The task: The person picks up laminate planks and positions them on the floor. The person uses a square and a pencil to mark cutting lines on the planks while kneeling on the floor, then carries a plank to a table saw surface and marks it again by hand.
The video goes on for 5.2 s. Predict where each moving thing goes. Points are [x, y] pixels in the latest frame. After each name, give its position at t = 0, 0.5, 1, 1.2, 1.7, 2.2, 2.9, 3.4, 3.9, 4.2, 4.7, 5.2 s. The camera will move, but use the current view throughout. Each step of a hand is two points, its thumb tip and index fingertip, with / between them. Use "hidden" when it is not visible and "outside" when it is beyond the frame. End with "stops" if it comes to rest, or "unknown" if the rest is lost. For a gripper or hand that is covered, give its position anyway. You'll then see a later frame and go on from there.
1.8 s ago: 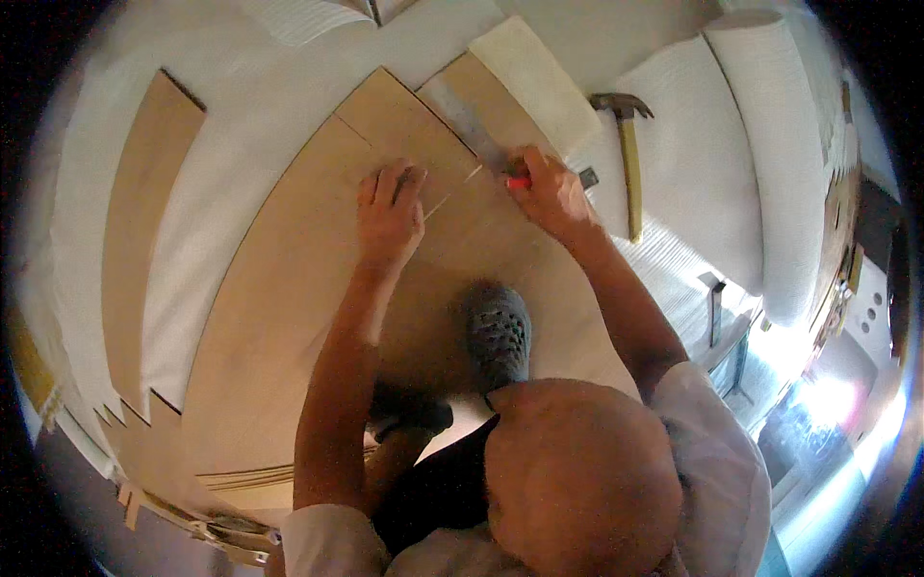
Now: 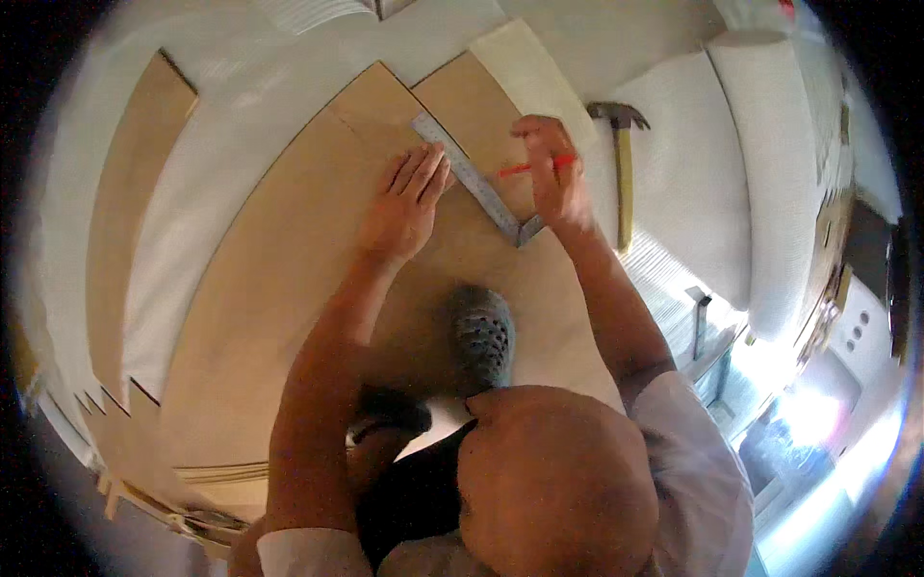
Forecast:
red pencil: [537, 166] [453, 78] [479, 91] [508, 180] [520, 103] [496, 139] [488, 146] [462, 82] [414, 102] [400, 114] [414, 82] [475, 136]
metal try square: [484, 195] [484, 186] [484, 186] [471, 172] [440, 140] [406, 150] [400, 151] [395, 152] [390, 160] [389, 163] [392, 156] [404, 158]
left hand: [432, 188]/[445, 159] [437, 190]/[449, 159] [438, 190]/[447, 160] [439, 195]/[447, 167] [390, 196]/[379, 177] [418, 197]/[417, 158] [420, 193]/[415, 153] [428, 193]/[417, 150] [428, 191]/[416, 149] [427, 194]/[415, 150] [427, 191]/[419, 149] [429, 196]/[421, 157]
right hand: [515, 147]/[517, 129] [430, 89]/[448, 84] [453, 106]/[462, 99] [498, 193]/[494, 168] [488, 127]/[497, 97] [468, 151]/[474, 123] [469, 150]/[469, 130] [445, 89]/[448, 83] [388, 118]/[407, 110] [386, 127]/[403, 115] [387, 104]/[403, 93] [465, 145]/[466, 116]

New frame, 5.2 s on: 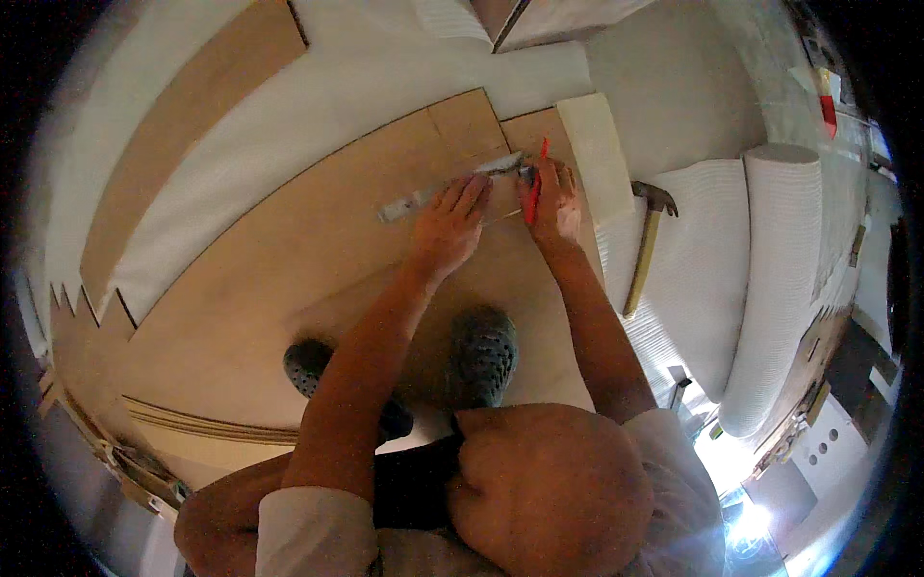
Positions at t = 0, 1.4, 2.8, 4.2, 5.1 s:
red pencil: [537, 182] [618, 219] hidden hidden [621, 76]
metal try square: [469, 179] [570, 302] stops
long laminate plank: [303, 234] [293, 242] [247, 203] [257, 205] [262, 199]
left hand: [480, 219]/[488, 183] [220, 292]/[204, 253] [202, 208]/[195, 187] [204, 225]/[196, 201] [201, 223]/[195, 199]
right hand: [525, 186]/[536, 162] [595, 217]/[616, 203] [622, 70]/[617, 56] [611, 69]/[601, 53] [625, 63]/[611, 56]

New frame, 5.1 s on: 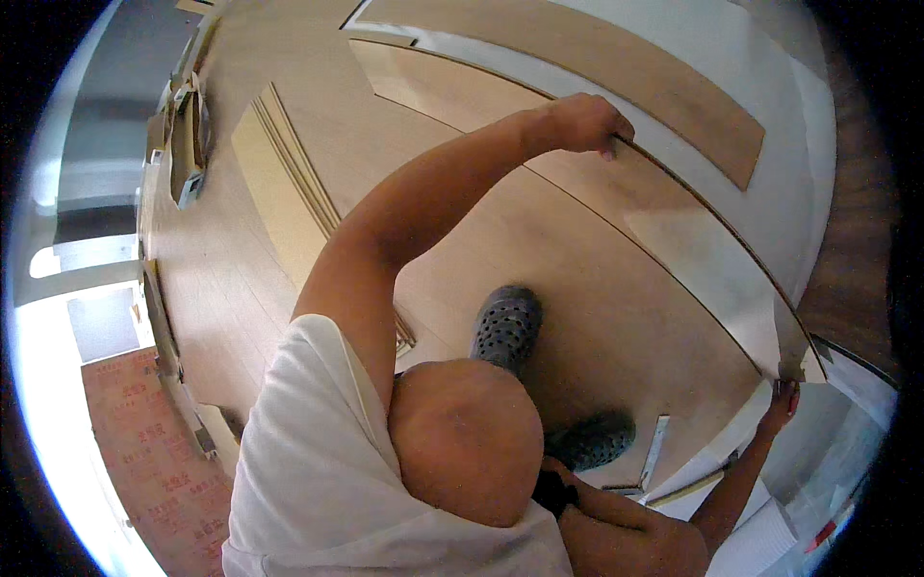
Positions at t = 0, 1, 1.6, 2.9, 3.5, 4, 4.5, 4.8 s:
red pencil: [785, 391] hidden [776, 382] [772, 390] hidden hidden [723, 422] [708, 430]
long laminate plank: [595, 183] [664, 229] [685, 241] [663, 228] [572, 167] [579, 169] [586, 245] [619, 243]
left hand: [610, 158]/[624, 142] [589, 155]/[595, 141] [572, 124]/[559, 114] [586, 133]/[574, 116] [603, 141]/[583, 128] [609, 182]/[595, 171] [591, 207]/[580, 189] [526, 158]/[522, 142]
right hand: [795, 389]/[793, 376] [783, 387]/[785, 378] [775, 371]/[780, 365] [771, 374]/[776, 370] [781, 364]/[786, 356] [792, 371]/[785, 370] [728, 464]/[731, 456] [711, 426]/[715, 422]

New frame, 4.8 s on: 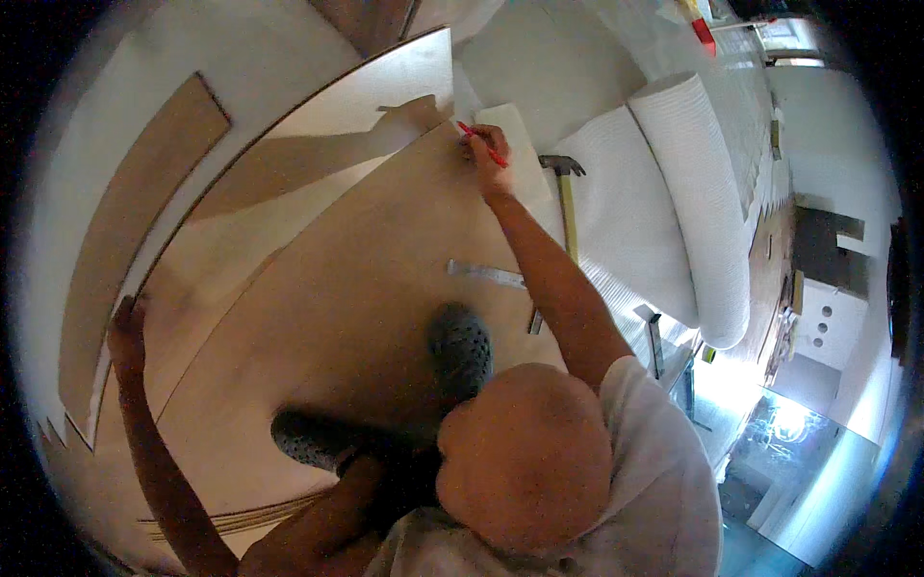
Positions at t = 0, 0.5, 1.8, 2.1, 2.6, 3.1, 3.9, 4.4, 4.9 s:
red pencil: [482, 144] [467, 147] [463, 141] [481, 151] [516, 273] [527, 251] stops
metal try square: [502, 276] [502, 276] [502, 276] [502, 276] [497, 269] [509, 238] [451, 197] [450, 195] [457, 182]
long laminate plank: [245, 213] [232, 216] [227, 213] [227, 219] [254, 258] [286, 298] [299, 289] stops
left hand: [141, 303]/[135, 297] [119, 318]/[119, 311] [112, 324]/[113, 313] [121, 310]/[124, 307] [135, 345]/[135, 350] [178, 352]/[170, 361] [446, 262]/[439, 243] [449, 259]/[442, 237] [456, 245]/[455, 198]
right hand: [477, 140]/[477, 133] [456, 132]/[457, 132] [458, 129]/[456, 129] [471, 140]/[469, 140] [505, 281]/[504, 262] [510, 265]/[518, 239] [512, 237]/[521, 230] [510, 243]/[516, 237] [510, 243]/[517, 238]

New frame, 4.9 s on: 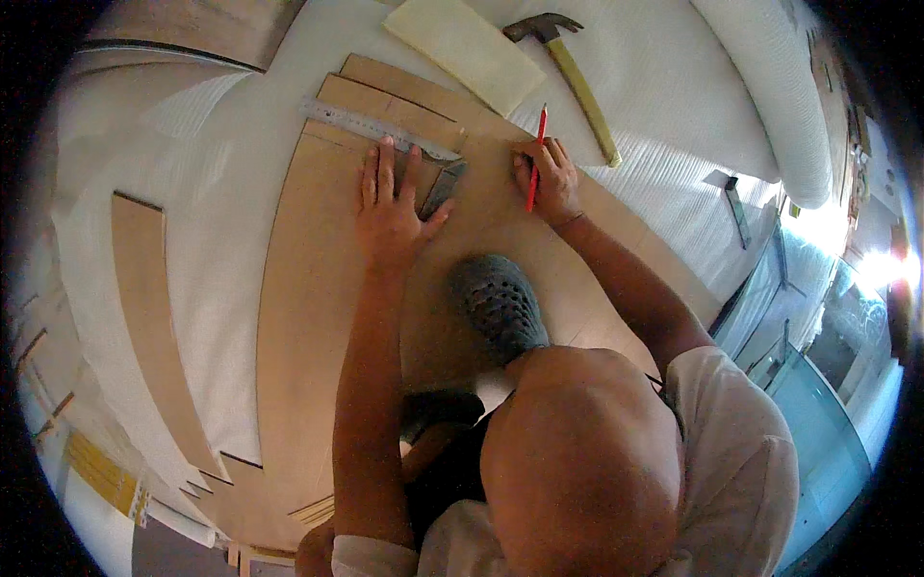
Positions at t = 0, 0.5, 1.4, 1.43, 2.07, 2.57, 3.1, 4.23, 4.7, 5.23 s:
red pencil: [537, 159] [531, 167] [446, 115] [434, 111] [483, 161] [551, 215] [559, 252] hidden hidden hidden
metal try square: [401, 140] [409, 126] [399, 114] [398, 115] [475, 130] [584, 200] [642, 243] hidden hidden hidden
left hand: [449, 198]/[419, 147] [455, 189]/[425, 137] [455, 186]/[430, 135] [455, 185]/[430, 134] [493, 221]/[489, 192] [282, 316]/[252, 310] [270, 346]/[275, 350] unknown
right hand: [520, 160]/[526, 151] [518, 156]/[511, 137] [432, 120]/[429, 109] [427, 117]/[424, 107] [493, 163]/[498, 135] [553, 219]/[556, 200] [563, 269]/[560, 258] [736, 484]/[727, 486] [835, 343]/[838, 338] unknown

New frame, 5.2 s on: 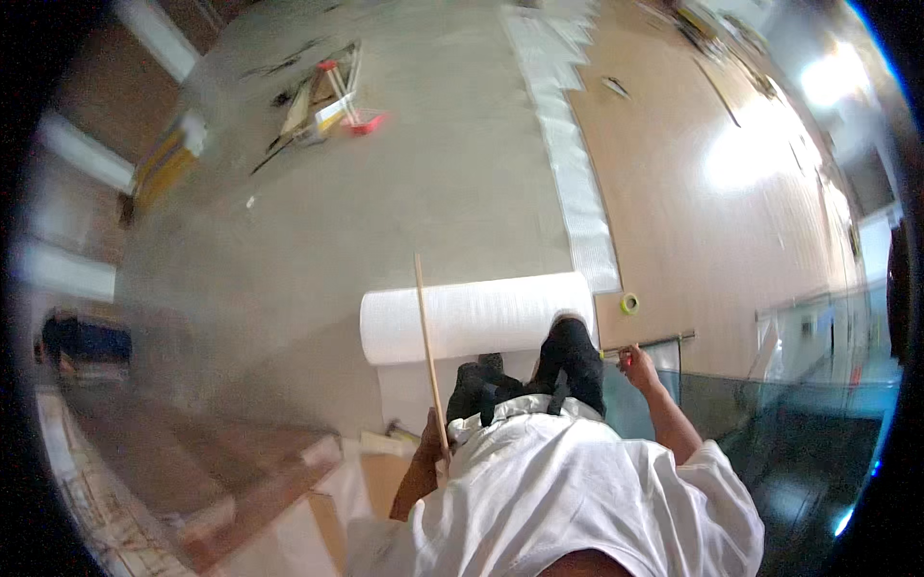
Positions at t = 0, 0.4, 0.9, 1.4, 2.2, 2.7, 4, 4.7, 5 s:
red pencil: hidden hidden hidden [693, 176] [754, 153] [774, 145] [782, 107] [778, 75] [778, 75]
long laminate plank: [437, 411] [435, 329] [495, 222] [540, 149] [649, 104] [698, 86] [745, 76] [770, 70] [771, 71]
left hand: [450, 418]/[457, 426] [459, 339]/[462, 353] [507, 213]/[510, 230] [532, 153]/[534, 170] [637, 89]/[628, 101] [693, 76]/[683, 82] [744, 71]/[737, 73] [770, 69]/[765, 67] [773, 70]/[769, 69]
right hand: [625, 356]/[624, 356] [617, 353]/[618, 356] [629, 207]/[626, 210] [689, 169]/[685, 171] [707, 177]/[703, 178] [773, 145]/[772, 144] [783, 106]/[781, 107] [776, 73]/[776, 74] [776, 72]/[777, 76]

